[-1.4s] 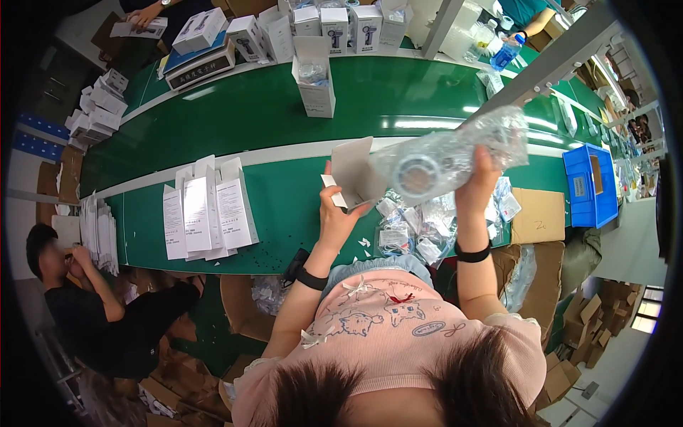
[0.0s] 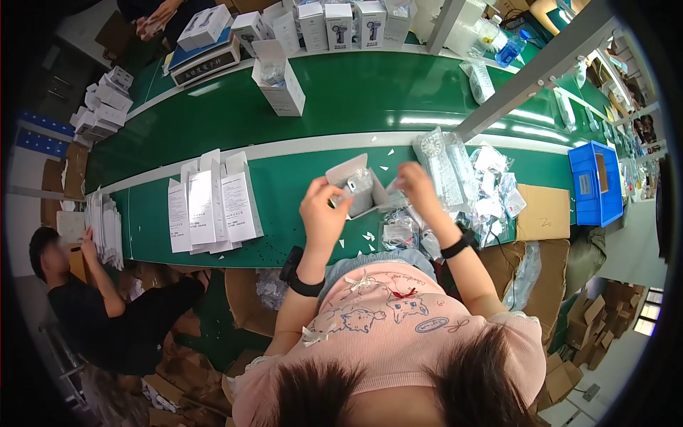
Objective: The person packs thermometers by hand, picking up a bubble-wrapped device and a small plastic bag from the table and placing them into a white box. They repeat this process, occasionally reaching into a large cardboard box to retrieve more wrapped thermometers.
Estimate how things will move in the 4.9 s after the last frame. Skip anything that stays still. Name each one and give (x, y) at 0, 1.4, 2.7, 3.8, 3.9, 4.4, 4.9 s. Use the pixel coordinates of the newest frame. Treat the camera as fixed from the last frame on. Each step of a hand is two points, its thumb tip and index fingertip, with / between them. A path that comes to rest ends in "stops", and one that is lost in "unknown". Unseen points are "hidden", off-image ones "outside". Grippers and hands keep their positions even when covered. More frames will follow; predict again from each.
white product box: (357, 190) (394, 83) (286, 81) stops
small plastic accessory bag: (393, 197) (400, 75) (283, 68) stops
white product box: (239, 205) (318, 212) (355, 137) (360, 175) (359, 175) (354, 174) (363, 156)
bubble-wrapped device: (479, 81) (479, 81) (410, 45) (366, 171) (364, 171) hidden hidden
small plastic accessory bag: hidden hidden hidden (389, 220) (391, 216) (358, 175) (363, 147)
left hand: (349, 199)/(338, 191) (318, 205)/(291, 178) (366, 167)/(334, 146) (359, 188)/(349, 177) (355, 185)/(346, 178) (339, 176)/(330, 170) (227, 229)/(203, 200)
right hand: (401, 185)/(402, 177) (391, 99)/(409, 71) (426, 76)/(452, 61) (403, 224)/(394, 213) (407, 216)/(401, 202) (365, 212)/(356, 194) (372, 169)/(377, 119)

